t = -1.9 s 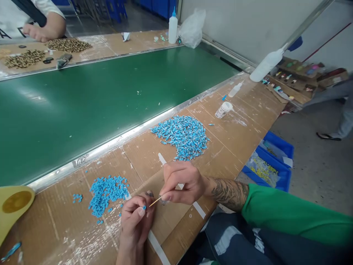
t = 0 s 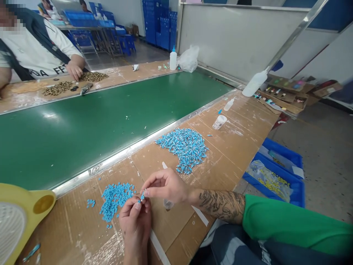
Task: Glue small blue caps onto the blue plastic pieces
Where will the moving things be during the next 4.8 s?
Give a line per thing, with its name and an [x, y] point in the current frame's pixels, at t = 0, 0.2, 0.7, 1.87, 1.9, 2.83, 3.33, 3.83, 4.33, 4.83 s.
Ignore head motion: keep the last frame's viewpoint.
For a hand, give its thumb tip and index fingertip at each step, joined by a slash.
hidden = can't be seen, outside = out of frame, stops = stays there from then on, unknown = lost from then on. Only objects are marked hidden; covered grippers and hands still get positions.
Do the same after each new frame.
left hand: [140, 204]/[139, 203] [140, 205]/[139, 203] [141, 203]/[140, 202] [145, 206]/[140, 197] [146, 205]/[141, 196] unknown
right hand: [144, 195]/[142, 192] [143, 197]/[142, 193] [143, 198]/[142, 197] [145, 200]/[143, 197] [145, 201]/[143, 197] [171, 184]/[167, 186] [172, 184]/[170, 187] [171, 185]/[170, 187] [175, 198]/[175, 198] [169, 197]/[171, 197]

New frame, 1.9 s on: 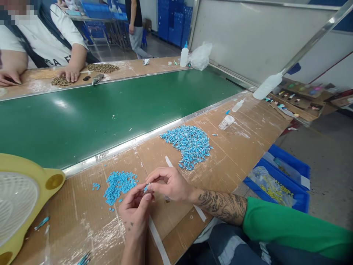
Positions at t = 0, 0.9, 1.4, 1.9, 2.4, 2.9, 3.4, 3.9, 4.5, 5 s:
wooden toothpick: [172, 191] [172, 191] [172, 191] [172, 191] [172, 191] [169, 190] [165, 188] [171, 188] [170, 192] [170, 192]
small blue cap: hidden hidden hidden hidden hidden [146, 195] [157, 197] [156, 195] [152, 195] [152, 197]
right hand: [148, 188]/[146, 185] [173, 176]/[169, 178] [174, 176]/[172, 179] [174, 178]/[172, 180] [176, 190]/[176, 191] [170, 188]/[172, 189] [171, 183]/[171, 184] [172, 185]/[174, 185] [176, 147]/[174, 149] [161, 191]/[157, 188]

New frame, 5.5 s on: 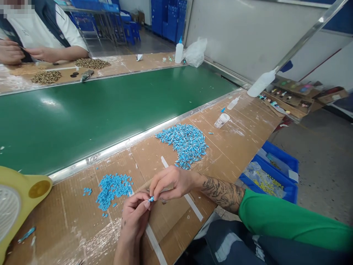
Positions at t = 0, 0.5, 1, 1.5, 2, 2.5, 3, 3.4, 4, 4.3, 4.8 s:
blue and white plastic piece: [153, 199] [153, 199] [151, 198] [147, 203] outside hidden hidden hidden hidden hidden hidden
left hand: [149, 201]/[150, 202] [149, 200]/[150, 203] [146, 200]/[148, 203] [147, 208]/[145, 202] outside [102, 228]/[101, 226] [109, 206]/[108, 208] [112, 212]/[111, 212] [113, 210]/[111, 214] [115, 208]/[110, 216] [115, 206]/[112, 216]
right hand: [159, 200]/[157, 203] [159, 199]/[156, 201] [156, 199]/[152, 200] [154, 206]/[150, 206] [171, 181]/[167, 181] [169, 183]/[165, 182] [170, 184]/[168, 184] [170, 184]/[168, 185] [170, 184]/[169, 185] [171, 184]/[169, 186] [170, 191]/[170, 191]

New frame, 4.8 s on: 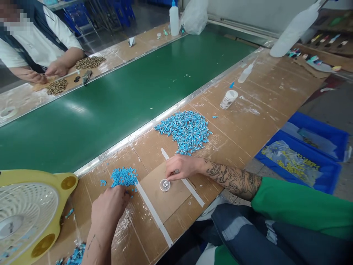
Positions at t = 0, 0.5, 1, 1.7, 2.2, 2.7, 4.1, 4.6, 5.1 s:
wooden toothpick: [167, 183] [164, 184] [154, 183] [155, 183] [166, 184] stops
small blue cap: hidden [139, 192] [146, 189] [148, 189] [146, 188] [142, 187] [149, 187] [151, 188] [114, 249]
blue and white plastic piece: hidden hidden hidden hidden hidden [155, 164] [151, 185] [153, 185] [115, 245]
left hand: [125, 194]/[123, 202] [137, 194]/[135, 193] [145, 191]/[146, 192] [147, 190]/[148, 191] [145, 189]/[146, 190] [141, 189]/[143, 189] [149, 188]/[149, 188] [150, 189]/[151, 186] [117, 249]/[113, 247]
right hand: [168, 182]/[169, 181] [164, 185]/[167, 182] [156, 181]/[160, 180] [154, 183]/[161, 181] [168, 136]/[169, 138] [156, 164]/[157, 161] [150, 188]/[150, 188] [151, 192]/[147, 188] [162, 180]/[160, 174]

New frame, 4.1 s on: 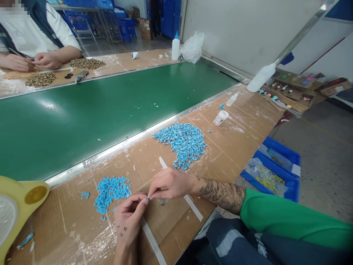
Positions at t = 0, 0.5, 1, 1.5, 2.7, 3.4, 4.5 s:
small blue cap: [148, 198] [150, 199] outside hidden hidden hidden hidden
blue and white plastic piece: [149, 197] [152, 196] outside outside hidden hidden hidden
left hand: [146, 200]/[145, 201] [148, 200]/[149, 197] outside outside [110, 206]/[109, 209] [111, 208]/[108, 214] [141, 201]/[142, 204]
right hand: [152, 199]/[150, 199] [152, 204]/[147, 199] [164, 189]/[161, 183] [165, 190]/[162, 185] [165, 190]/[163, 185] [166, 188]/[164, 184] [164, 197]/[167, 195]

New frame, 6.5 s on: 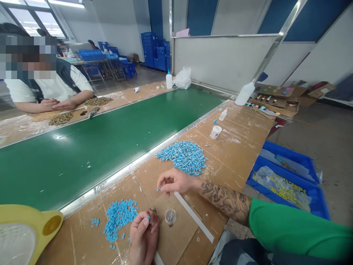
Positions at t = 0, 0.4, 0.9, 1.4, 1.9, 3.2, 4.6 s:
small blue cap: [148, 218] [148, 216] [150, 215] [153, 211] [153, 212] [152, 225] [155, 234]
blue and white plastic piece: [159, 189] [156, 198] [156, 207] [155, 208] [155, 210] [154, 222] [157, 229]
left hand: [147, 218]/[148, 222] [148, 216]/[149, 219] [151, 215]/[151, 217] [151, 214]/[150, 214] [151, 218]/[151, 217] [154, 227]/[148, 223] outside/[136, 253]
right hand: [159, 189]/[157, 189] [160, 202]/[159, 197] [160, 208]/[155, 206] [158, 207]/[154, 206] [158, 209]/[155, 207] [161, 222]/[157, 223] [164, 226]/[160, 227]

